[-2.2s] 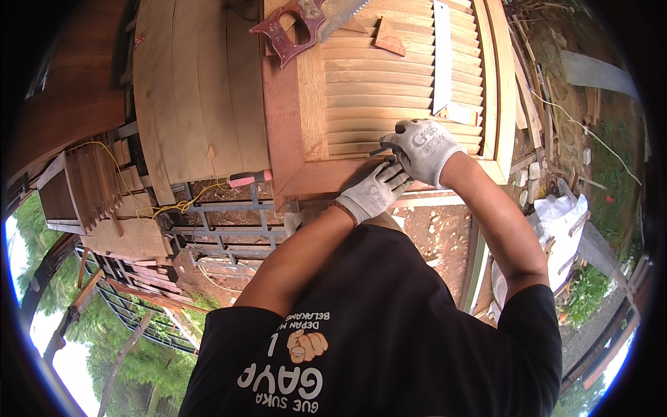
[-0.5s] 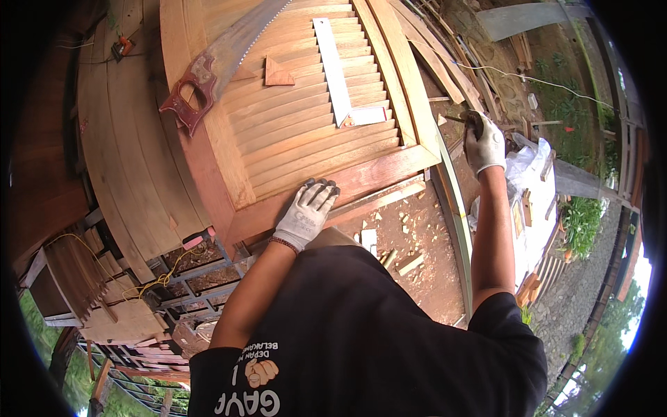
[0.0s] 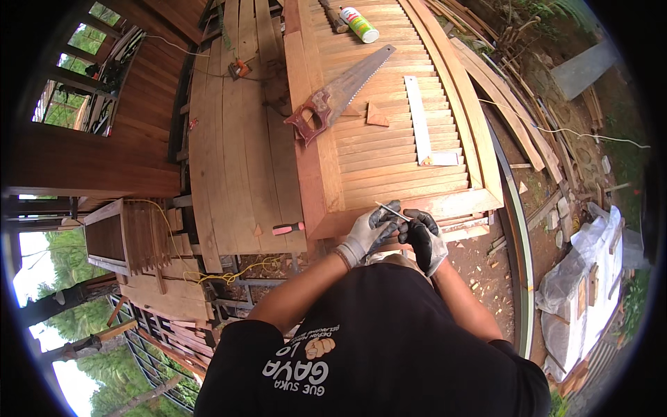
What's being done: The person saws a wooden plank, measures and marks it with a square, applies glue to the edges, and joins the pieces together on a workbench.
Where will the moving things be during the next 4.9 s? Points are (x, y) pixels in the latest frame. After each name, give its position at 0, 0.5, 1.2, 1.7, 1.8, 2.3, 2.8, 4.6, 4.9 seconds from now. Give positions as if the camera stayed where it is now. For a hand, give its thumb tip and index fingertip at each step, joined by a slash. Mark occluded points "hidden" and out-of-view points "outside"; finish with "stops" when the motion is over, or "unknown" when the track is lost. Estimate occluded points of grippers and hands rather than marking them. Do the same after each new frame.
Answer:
white and green glue bottle: (359, 24) (359, 24) (359, 24) (359, 24) (359, 24) (359, 24) (359, 24) (358, 28) (321, 56)
reddish wooden plank with mitred ends: (412, 212) (412, 212) (429, 221) (430, 228) (428, 217) (420, 222) (387, 167) (357, 152) (357, 152)
thin dark pencil: (394, 212) (233, 211) (209, 185) (233, 114) (230, 109) (270, 79) (334, 32) hidden hidden
left hand: (396, 221)/(398, 206) (220, 210)/(231, 203) (201, 175)/(211, 174) (232, 112)/(237, 111) (231, 105)/(237, 103) (275, 76)/(278, 76) (337, 26)/(344, 30) (351, 41)/(378, 35) (322, 68)/(338, 68)
right hand: (415, 221)/(407, 214) (365, 234)/(361, 208) (387, 219)/(420, 229) (387, 218)/(415, 236) (384, 214)/(414, 231) (352, 224)/(384, 248) (317, 186)/(347, 198) unknown

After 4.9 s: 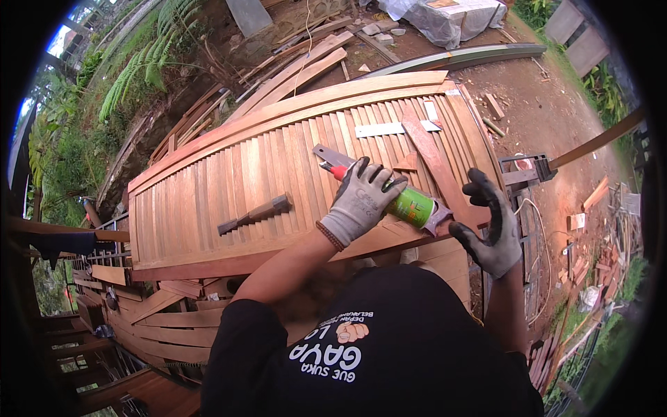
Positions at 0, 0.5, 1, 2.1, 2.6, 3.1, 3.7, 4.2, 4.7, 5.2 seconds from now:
white and green glue bottle: (391, 196) (496, 233) hidden (618, 92) (531, 71) (524, 34) outside (482, 59) (466, 63) (461, 64)
left hand: (384, 206)/(403, 179) (485, 248)/(507, 235) (455, 224)/(452, 205) (485, 203)/(476, 189) (484, 195)/(468, 186) (475, 206)/(457, 193) (480, 193)/(464, 187) (482, 191)/(464, 186) (484, 188)/(466, 182) (483, 187)/(466, 180)
right hand: (463, 237)/(483, 181) (486, 266)/(499, 235) unknown

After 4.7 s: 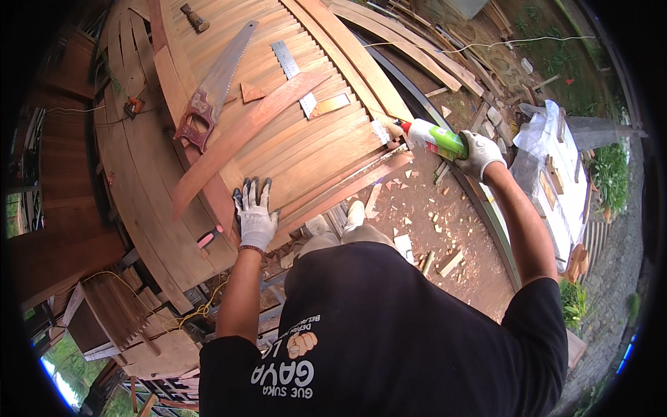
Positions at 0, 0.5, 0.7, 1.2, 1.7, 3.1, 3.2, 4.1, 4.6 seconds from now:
white and green glue bottle: (435, 139) (430, 130) (457, 120) (466, 213) (440, 155) (428, 142) (425, 141) (416, 148) (423, 155)
right hand: (457, 161)/(462, 138) (458, 147)/(459, 126) (483, 146)/(488, 115) (502, 203)/(514, 194) (448, 185)/(461, 159) (442, 169)/(452, 150) (439, 167)/(449, 148) (430, 176)/(442, 158) (432, 182)/(445, 164)

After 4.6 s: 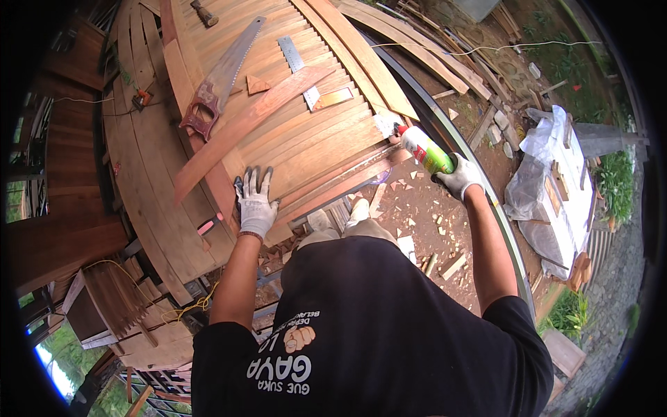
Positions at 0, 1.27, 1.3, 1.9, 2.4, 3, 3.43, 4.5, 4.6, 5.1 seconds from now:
white and green glue bottle: (425, 150) (288, 194) (288, 194) (292, 198) (296, 188) (322, 189) (356, 181) (400, 178) (405, 190) (424, 210)
reddish wooden plank with mitred ends: (241, 125) (241, 125) (241, 125) (241, 125) (241, 125) (241, 125) (241, 125) (250, 114) (251, 115) (258, 121)
right hand: (433, 177)/(448, 161) (317, 206)/(314, 175) (317, 207)/(314, 175) (320, 210)/(318, 178) (324, 201)/(325, 172) (346, 206)/(351, 179) (378, 204)/(384, 180) (404, 209)/(411, 193) (409, 223)/(416, 206) (419, 241)/(426, 228)

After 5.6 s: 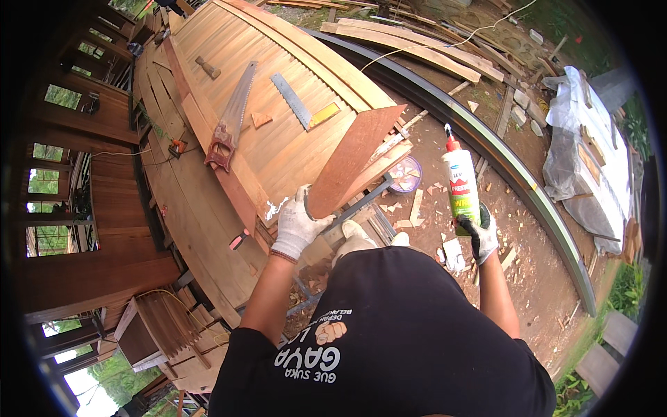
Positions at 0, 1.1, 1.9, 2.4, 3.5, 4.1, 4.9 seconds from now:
white and green glue bottle: (461, 186) (519, 175) (603, 189) (605, 195) (569, 171) (564, 173) (600, 176)
reddish wooden plank with mitred ends: (327, 190) (382, 237) (382, 245) (376, 234) (314, 218) (271, 226) (409, 258)
left hand: (330, 215)/(310, 189) (385, 257)/(378, 237) (384, 259)/(392, 255) (388, 248)/(371, 229) (259, 230)/(262, 217) (255, 215)/(243, 219) (395, 290)/(417, 263)
right hand: (461, 219)/(465, 203) (535, 212)/(543, 188) (627, 210)/(623, 188) (626, 211)/(619, 181) (594, 176)/(585, 157) (589, 180)/(579, 165) (634, 188)/(626, 149)

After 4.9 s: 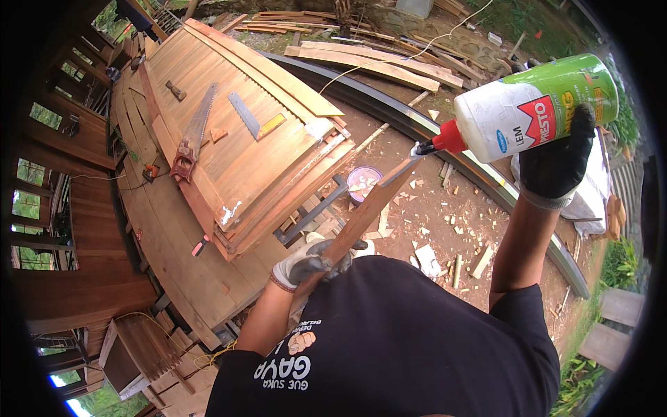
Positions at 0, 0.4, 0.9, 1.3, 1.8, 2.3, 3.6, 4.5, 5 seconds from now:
white and green glue bottle: (529, 113) (497, 107) (490, 105) (497, 106) (507, 105) (513, 102) (442, 130) (446, 125) (460, 130)
reddish wooden plank with mitred ends: (346, 239) (341, 247) (338, 249) (340, 246) (340, 243) (327, 244) (253, 197) (258, 191) (258, 188)
left hand: (328, 266)/(358, 246) (338, 264)/(353, 258) (333, 267)/(350, 257) (330, 274)/(357, 249) (329, 270)/(345, 255) (311, 269)/(335, 243) (177, 205)/(193, 177) (178, 202)/(196, 178) (180, 201)/(199, 180)
right hand: (573, 108)/(554, 78) (544, 102)/(528, 74) (534, 93)/(521, 71) (539, 99)/(528, 78) (545, 100)/(536, 80) (545, 95)/(540, 78) (478, 127)/(472, 105) (481, 121)/(478, 101) (495, 129)/(491, 111)

